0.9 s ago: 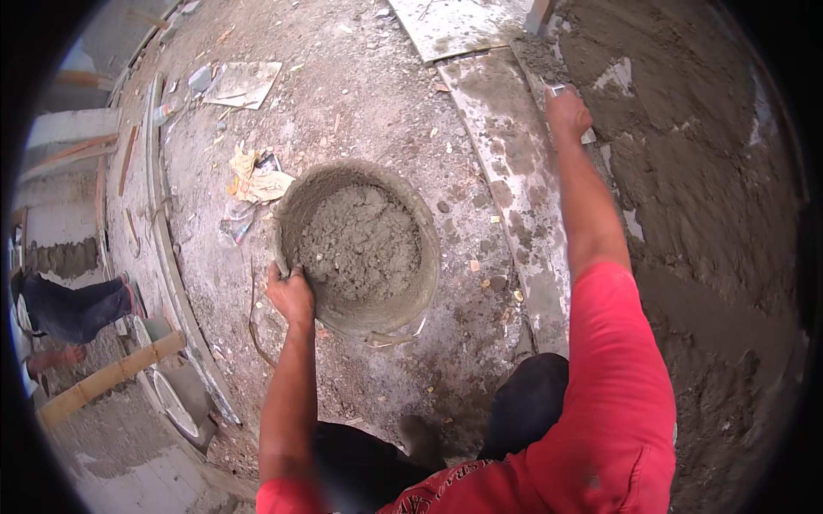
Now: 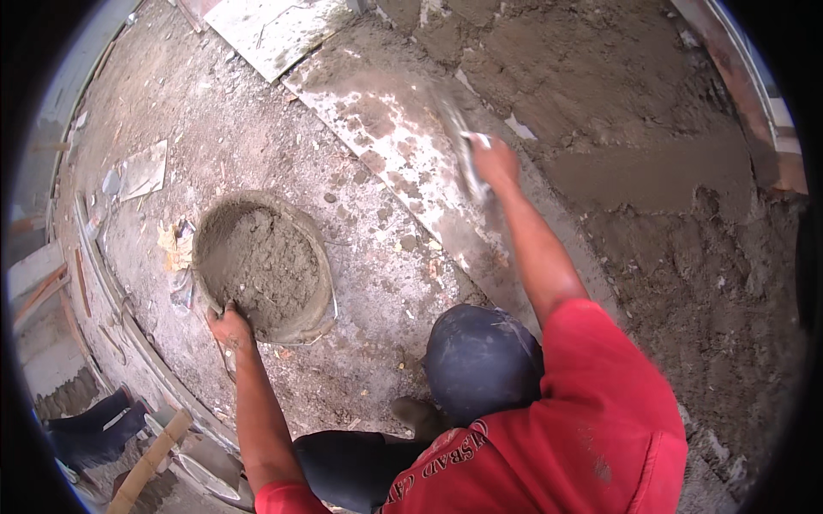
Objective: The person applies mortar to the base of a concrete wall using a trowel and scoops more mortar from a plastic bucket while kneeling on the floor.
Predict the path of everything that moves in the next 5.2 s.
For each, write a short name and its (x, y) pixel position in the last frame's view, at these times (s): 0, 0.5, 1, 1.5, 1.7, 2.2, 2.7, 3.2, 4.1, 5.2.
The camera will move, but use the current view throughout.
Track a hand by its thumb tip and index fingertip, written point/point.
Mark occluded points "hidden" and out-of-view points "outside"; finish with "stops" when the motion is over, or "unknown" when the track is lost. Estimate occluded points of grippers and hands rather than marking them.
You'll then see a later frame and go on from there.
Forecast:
plastic bucket of mortar: (262, 269) (266, 263) (267, 265) (267, 265) (267, 265) (248, 317) (242, 505) (182, 497) (102, 422) (31, 259)
long plastering trowel: (463, 144) (504, 159) (311, 188) (280, 159) (322, 159) (590, 354) (291, 273) (152, 400) hidden hidden
left hand: (231, 302)/(214, 304) (234, 298)/(221, 296) (295, 319)/(306, 315) (321, 314)/(344, 309) (321, 322)/(345, 310) (214, 384)/(232, 381) outside outside (94, 464)/(101, 457) unknown
right hand: (474, 137)/(491, 141) (511, 159)/(530, 156) (343, 202)/(343, 177) (315, 188)/(312, 160) (359, 203)/(364, 180) (605, 378)/(622, 347) (322, 314)/(313, 256) (162, 403)/(158, 377) unknown

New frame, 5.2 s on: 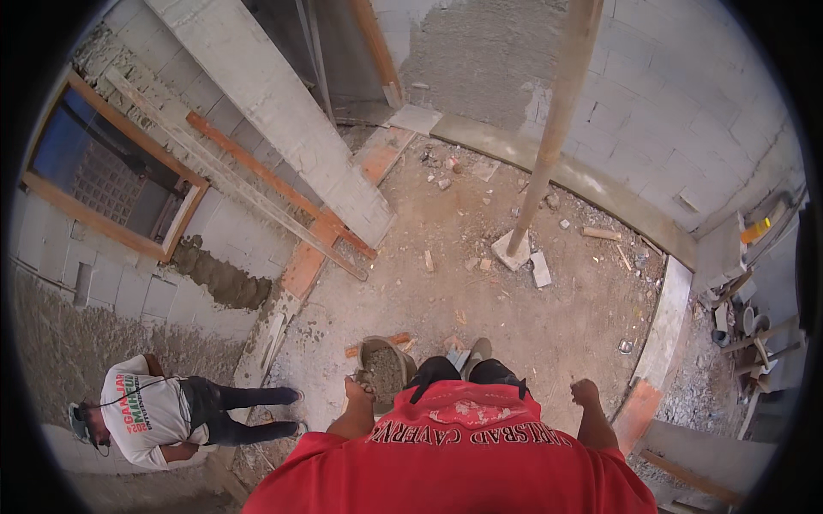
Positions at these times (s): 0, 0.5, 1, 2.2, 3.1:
plastic bucket of mortar: (385, 370) (373, 308) (380, 209) (373, 144) (297, 97)
left hand: (346, 380)/(358, 384) (351, 309)/(354, 318) (359, 214)/(366, 214) (360, 143)/(364, 146) (282, 93)/(287, 95)
right hand: (571, 388)/(575, 391) (491, 225)/(495, 226) (498, 157)/(504, 161) (435, 71)/(439, 74) (371, 81)/(376, 82)

